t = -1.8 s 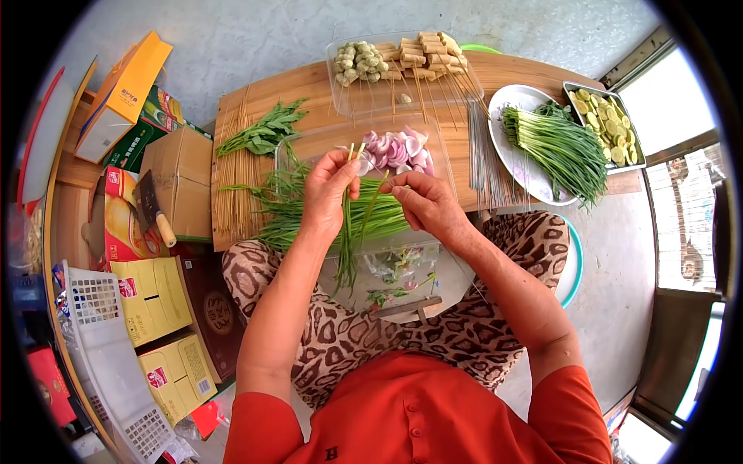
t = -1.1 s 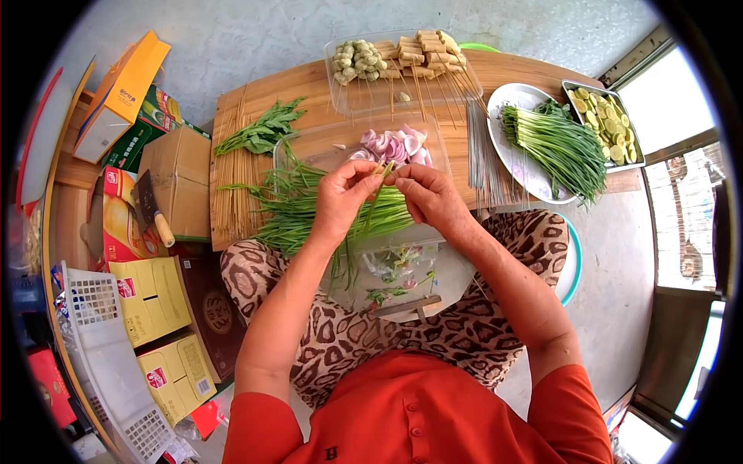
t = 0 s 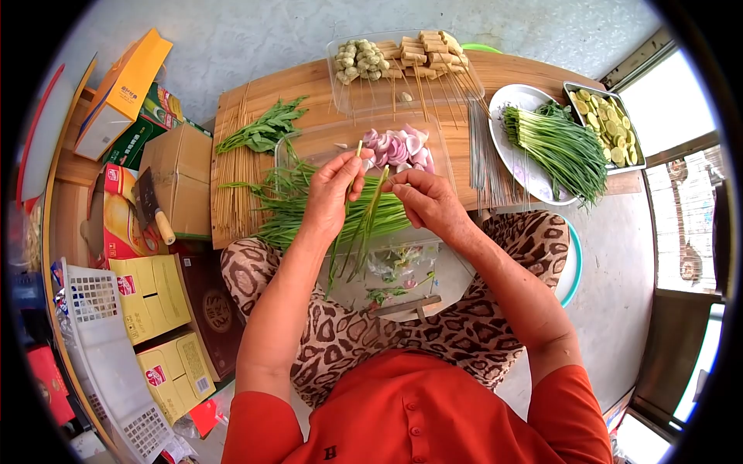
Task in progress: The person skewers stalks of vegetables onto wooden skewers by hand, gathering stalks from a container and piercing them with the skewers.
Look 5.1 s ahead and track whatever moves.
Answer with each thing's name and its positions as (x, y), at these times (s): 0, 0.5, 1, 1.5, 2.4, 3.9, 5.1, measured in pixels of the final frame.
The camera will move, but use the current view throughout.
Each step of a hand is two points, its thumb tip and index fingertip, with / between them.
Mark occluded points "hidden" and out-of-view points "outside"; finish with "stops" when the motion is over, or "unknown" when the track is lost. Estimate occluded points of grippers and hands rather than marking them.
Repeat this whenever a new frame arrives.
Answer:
skewer threaded with green chives: (375, 202) (376, 202) (386, 191) (373, 201) (374, 203) (376, 204) (406, 217)
few green chive stalks: (347, 202) (348, 202) (345, 221) (327, 208) (337, 205) (335, 211) hidden
left hand: (356, 158)/(369, 155) (361, 161)/(373, 159) (372, 173)/(373, 169) (339, 158)/(348, 154) (350, 161)/(359, 156) (359, 167)/(365, 165) (386, 197)/(393, 199)
right hand: (396, 186)/(388, 194) (398, 185)/(388, 190) (414, 167)/(409, 164) (397, 189)/(390, 180) (393, 193)/(386, 184) (396, 195)/(388, 187) (425, 212)/(429, 220)

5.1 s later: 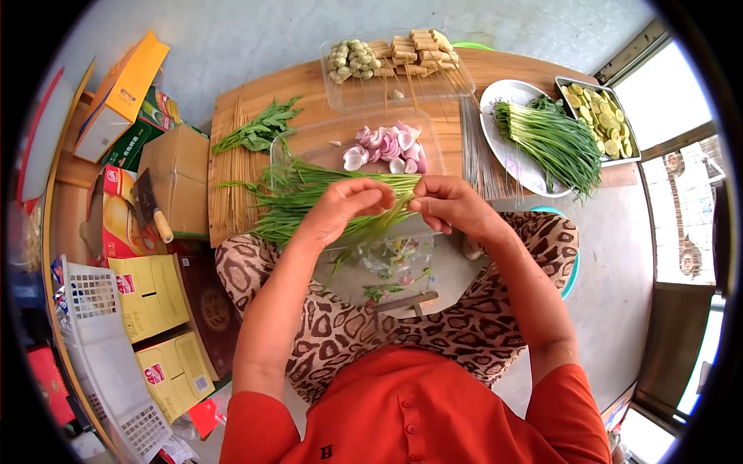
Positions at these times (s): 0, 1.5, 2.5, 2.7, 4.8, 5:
skewer threaded with green chives: (397, 209) (476, 233) (454, 228) (442, 221) (394, 198) (394, 198)
bunch of green chives: hidden (361, 195) (219, 187) (283, 202) (350, 204) (351, 204)
left hand: (376, 190)/(384, 192) (403, 196)/(403, 187) (162, 43)/(179, 49) (263, 98)/(267, 105) (353, 148)/(358, 145) (355, 149)/(359, 143)
right hand: (415, 202)/(419, 211) (504, 222)/(499, 230) (486, 208)/(484, 218) (475, 198)/(472, 209) (404, 181)/(408, 192) unknown

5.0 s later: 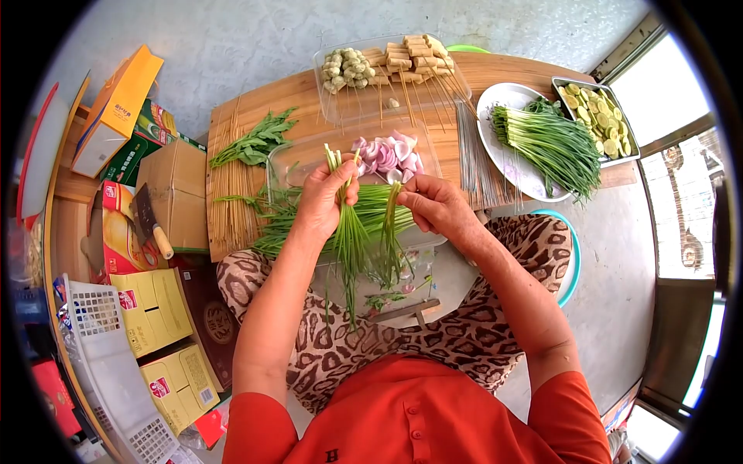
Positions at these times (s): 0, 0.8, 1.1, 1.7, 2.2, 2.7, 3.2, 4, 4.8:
left hand: (350, 165)/(355, 157) (355, 170)/(358, 163) (374, 185)/(376, 183) (360, 169)/(376, 164) (361, 173)/(362, 166) (354, 171)/(358, 165) (351, 170)/(356, 166) (354, 175)/(359, 171) (363, 178)/(377, 180)

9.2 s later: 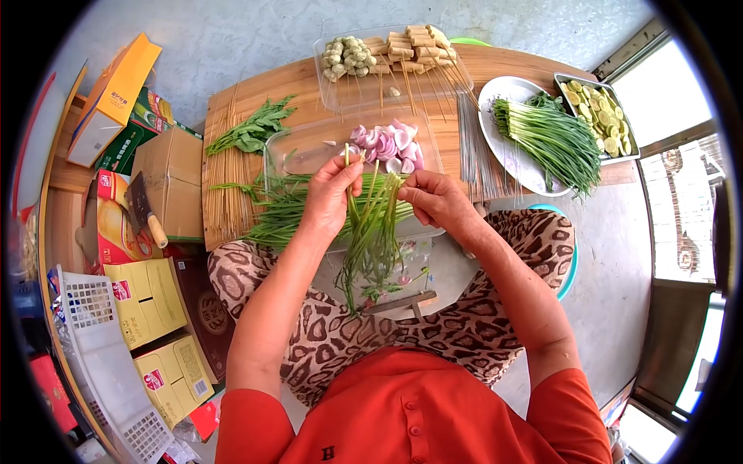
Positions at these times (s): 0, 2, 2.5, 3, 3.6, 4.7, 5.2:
skewer threaded with green chives: (382, 209) (381, 209) (381, 209) (381, 210) (390, 216) (459, 252) (479, 238)
left hand: (358, 166)/(359, 160) (353, 163)/(360, 159) (355, 165)/(362, 160) (368, 174)/(373, 171) (394, 194)/(409, 198) (398, 227)/(405, 224) (401, 205)/(407, 188)
right hand: (401, 192)/(407, 202) (399, 193)/(407, 202) (401, 193)/(408, 203) (402, 193)/(409, 203) (416, 206)/(419, 216) (478, 250)/(474, 247) (495, 231)/(494, 232)

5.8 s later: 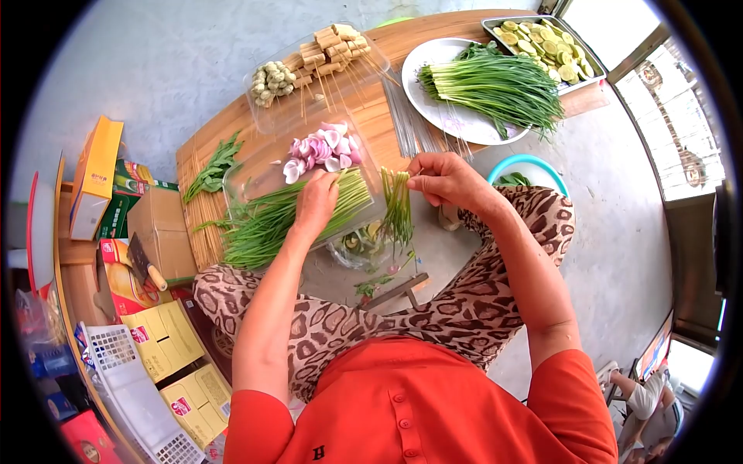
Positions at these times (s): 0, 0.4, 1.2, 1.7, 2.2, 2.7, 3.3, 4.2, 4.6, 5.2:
skewer threaded with green chives: (397, 197) (395, 193) (333, 196) (321, 195) (320, 196) (320, 199) stops
small bunch of green chives: (293, 211) (278, 202) (269, 217) (275, 217) (280, 215) (279, 217) (280, 217) (285, 216) stops
left hand: (336, 186)/(336, 176) (310, 167)/(310, 161) (256, 173)/(262, 169) (263, 169)/(269, 168) (268, 167)/(274, 165) (266, 169)/(273, 166) (267, 169)/(275, 167) stops
right hand: (411, 185)/(414, 187) (410, 178)/(412, 182) (331, 178)/(336, 179) (314, 185)/(310, 171) stops

